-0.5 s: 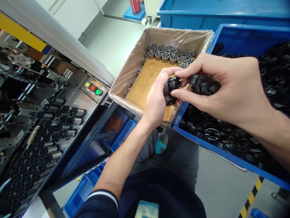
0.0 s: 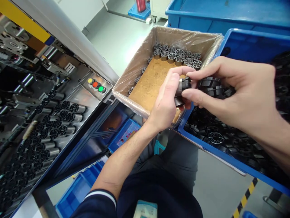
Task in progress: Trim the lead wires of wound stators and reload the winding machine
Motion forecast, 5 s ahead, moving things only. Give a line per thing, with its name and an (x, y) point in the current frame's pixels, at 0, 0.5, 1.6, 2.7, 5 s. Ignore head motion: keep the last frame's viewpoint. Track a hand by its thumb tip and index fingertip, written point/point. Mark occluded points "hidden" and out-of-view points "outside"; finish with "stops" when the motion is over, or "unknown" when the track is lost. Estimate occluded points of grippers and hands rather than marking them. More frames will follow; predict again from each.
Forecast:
steel stator core: (179, 102) (175, 98) (179, 102) (176, 100) (132, 76)
bunch of black plastic end caps: (211, 87) hidden (222, 83) (226, 78) hidden
left hand: (182, 66)/(196, 75) (177, 52)/(186, 78) (183, 56)/(197, 82) (166, 63)/(195, 73) (125, 68)/(135, 54)

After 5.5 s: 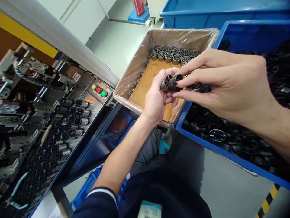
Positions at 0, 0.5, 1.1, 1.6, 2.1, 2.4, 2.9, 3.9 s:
steel stator core: (167, 84) (171, 86) (176, 90) (163, 87) (170, 80) (167, 81) (171, 84) (167, 81)
black plastic end cap: (176, 83) (178, 84) (183, 83) (173, 82) (164, 81) (161, 83) hidden hidden
black plastic end cap: (199, 87) (200, 82) (222, 78) (190, 71) (184, 79) (182, 85) (177, 82) (187, 73)
left hand: (155, 61)/(178, 77) (173, 62)/(182, 81) (169, 64)/(192, 81) (155, 52)/(172, 76) (176, 66)/(185, 75) (187, 59)/(186, 73) (163, 57)/(185, 76) (158, 53)/(187, 81)
right hand: (175, 87)/(172, 92) (173, 90)/(174, 75) (179, 88)/(175, 77) (187, 80)/(184, 66) (182, 78)/(183, 71) (177, 87)/(175, 77) (176, 90)/(172, 71) (182, 88)/(182, 60)

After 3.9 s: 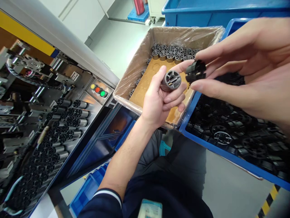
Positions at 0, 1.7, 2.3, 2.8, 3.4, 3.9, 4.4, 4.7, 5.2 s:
steel stator core: (171, 81) (143, 89) (83, 113) (88, 113) stops
steel stator core: hidden hidden hidden hidden hidden (185, 86) (175, 83) (176, 84) (176, 86)
steel stator core: hidden hidden hidden hidden hidden (182, 102) (176, 101) stops
black plastic end cap: (196, 71) (148, 87) hidden hidden hidden hidden hidden hidden hidden
bunch of black plastic end caps: hidden hidden hidden hidden (234, 69) (248, 63) (227, 77) (218, 79) (223, 79)
black plastic end cap: hidden hidden hidden hidden hidden (204, 71) (184, 80) (180, 82) (182, 84)
left hand: (164, 50)/(193, 81) (155, 87)/(146, 73) (92, 115)/(87, 105) (195, 77)/(193, 66) (195, 69)/(191, 74) (195, 51)/(194, 82) (170, 63)/(192, 74) (172, 64)/(189, 77) (175, 65)/(194, 73)
right hand: (189, 88)/(191, 57) (206, 73)/(215, 65) (205, 91)/(208, 84) (208, 96)/(209, 90) (213, 78)/(220, 75) (200, 80)/(217, 70) (188, 84)/(180, 75) (184, 84)/(178, 70) (182, 90)/(182, 77)

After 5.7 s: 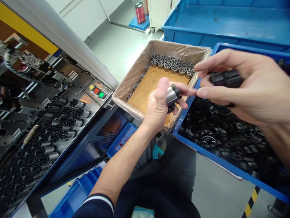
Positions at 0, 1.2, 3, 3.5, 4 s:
steel stator core: (170, 96) (176, 94) (24, 168) hidden hidden
steel stator core: (171, 108) (173, 107) hidden outside outside
bunch of black plastic end caps: (226, 79) (214, 88) hidden hidden hidden
black plastic end cap: hidden (184, 92) (16, 165) hidden hidden
left hand: (163, 70)/(183, 90) (180, 75)/(194, 80) (43, 172)/(25, 153) outside/(56, 211) outside/(94, 185)
right hand: (188, 92)/(191, 73) (182, 89)/(183, 87) unknown

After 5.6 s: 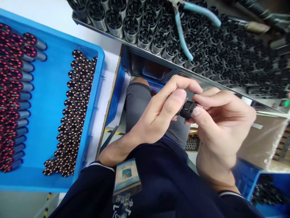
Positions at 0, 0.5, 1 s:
steel stator core: (180, 108) (221, 113) (270, 123)
black plastic end cap: (188, 110) (231, 116) (273, 127)
left hand: (186, 90)/(203, 94) (247, 122)/(241, 99) (282, 132)/(287, 118)
right hand: (182, 114)/(196, 101) (226, 115)/(233, 111) (250, 123)/(275, 118)

